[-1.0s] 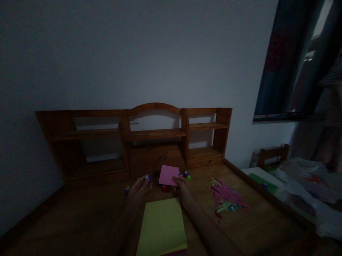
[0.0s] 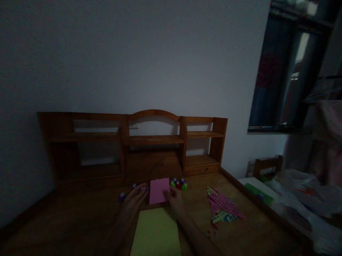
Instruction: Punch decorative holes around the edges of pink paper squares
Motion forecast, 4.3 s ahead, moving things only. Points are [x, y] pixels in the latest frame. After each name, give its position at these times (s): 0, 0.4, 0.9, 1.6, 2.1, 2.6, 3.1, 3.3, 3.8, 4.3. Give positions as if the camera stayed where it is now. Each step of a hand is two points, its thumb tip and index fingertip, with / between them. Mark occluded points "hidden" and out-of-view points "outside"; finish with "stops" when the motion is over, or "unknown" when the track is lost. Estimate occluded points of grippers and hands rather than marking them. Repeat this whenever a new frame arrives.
pink paper square: [159, 191] [157, 191] [156, 193] [158, 199] [158, 200] [156, 201] [157, 203] [156, 203] [158, 200] [161, 198]
left hand: [140, 192]/[142, 187] [144, 190]/[146, 186] [144, 190]/[146, 183] [151, 196]/[152, 187] [151, 194]/[152, 186] [152, 195]/[152, 187] [152, 195]/[153, 187] [152, 196]/[153, 188] [149, 192]/[150, 185] [140, 190]/[143, 186]
right hand: [166, 189]/[164, 189] [164, 190]/[161, 191] [163, 191]/[161, 194] [161, 194]/[159, 194] [161, 195]/[160, 197] [160, 196]/[160, 201] [160, 196]/[159, 201] [160, 196]/[159, 201] [161, 194]/[160, 195] [163, 192]/[163, 195]

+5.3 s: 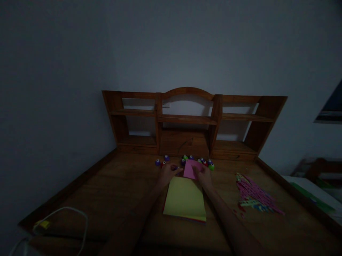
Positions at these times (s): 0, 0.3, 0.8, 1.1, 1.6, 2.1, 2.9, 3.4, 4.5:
pink paper square: [191, 169] [194, 168] [195, 167] [194, 167] [192, 168] [189, 170] [188, 172] [187, 174] [187, 175]
red craft punch: [164, 164] [164, 164] [164, 164] [163, 164] [169, 158] [172, 161] [178, 165] [178, 168] [179, 169]
left hand: [182, 169]/[180, 168] [164, 154]/[165, 155] [164, 167]/[164, 162] [166, 166]/[164, 164] [173, 159]/[174, 156] unknown
right hand: [194, 165]/[194, 166] [197, 164]/[196, 164] [197, 164]/[197, 164] [197, 164]/[196, 164] [194, 165]/[194, 165] [192, 166]/[191, 166] [191, 167]/[189, 167] [189, 169]/[187, 168] [188, 170]/[187, 169]

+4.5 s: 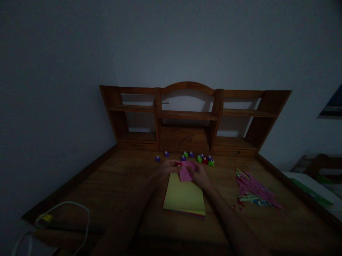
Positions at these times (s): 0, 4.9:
red craft punch: [178, 165] [164, 163]

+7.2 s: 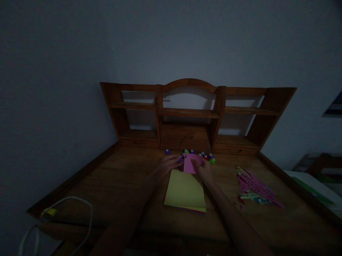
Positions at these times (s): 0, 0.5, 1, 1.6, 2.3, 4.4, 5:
left hand: [180, 158]/[182, 158] [181, 160]/[183, 159] [184, 166]/[186, 160] [184, 165]/[187, 161] [185, 165]/[186, 161] [182, 162]/[182, 160] [182, 162]/[181, 160]
right hand: [193, 159]/[192, 158] [192, 160]/[190, 159] [191, 161]/[188, 158] [191, 162]/[188, 158] [191, 162]/[188, 160] [189, 163]/[187, 162] [189, 163]/[185, 161]

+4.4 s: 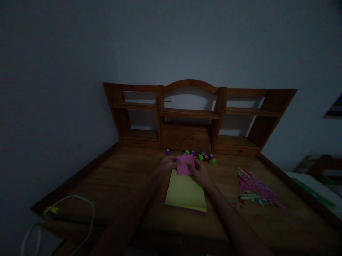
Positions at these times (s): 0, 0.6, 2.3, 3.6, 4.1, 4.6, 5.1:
pink paper square: [185, 165] [185, 165] [193, 160] stops
purple craft punch: [177, 161] [177, 161] [164, 154] hidden [159, 150] [159, 157] hidden
left hand: [183, 162]/[183, 160] [183, 162]/[182, 160] [164, 148]/[167, 156] unknown
right hand: [189, 163]/[187, 162] [189, 163]/[186, 161] [197, 159]/[196, 158] stops

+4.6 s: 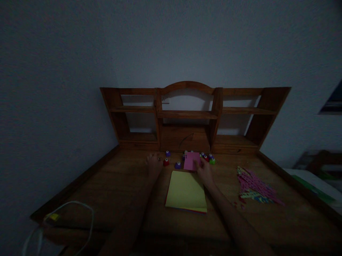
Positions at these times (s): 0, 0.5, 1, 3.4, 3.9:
pink paper square: [192, 161] [192, 161] [198, 158] hidden [200, 157]
left hand: [161, 158]/[160, 155] [165, 160]/[165, 160] [164, 152]/[163, 153] unknown
right hand: [196, 160]/[194, 159] [196, 160]/[194, 160] [203, 159]/[202, 156] unknown

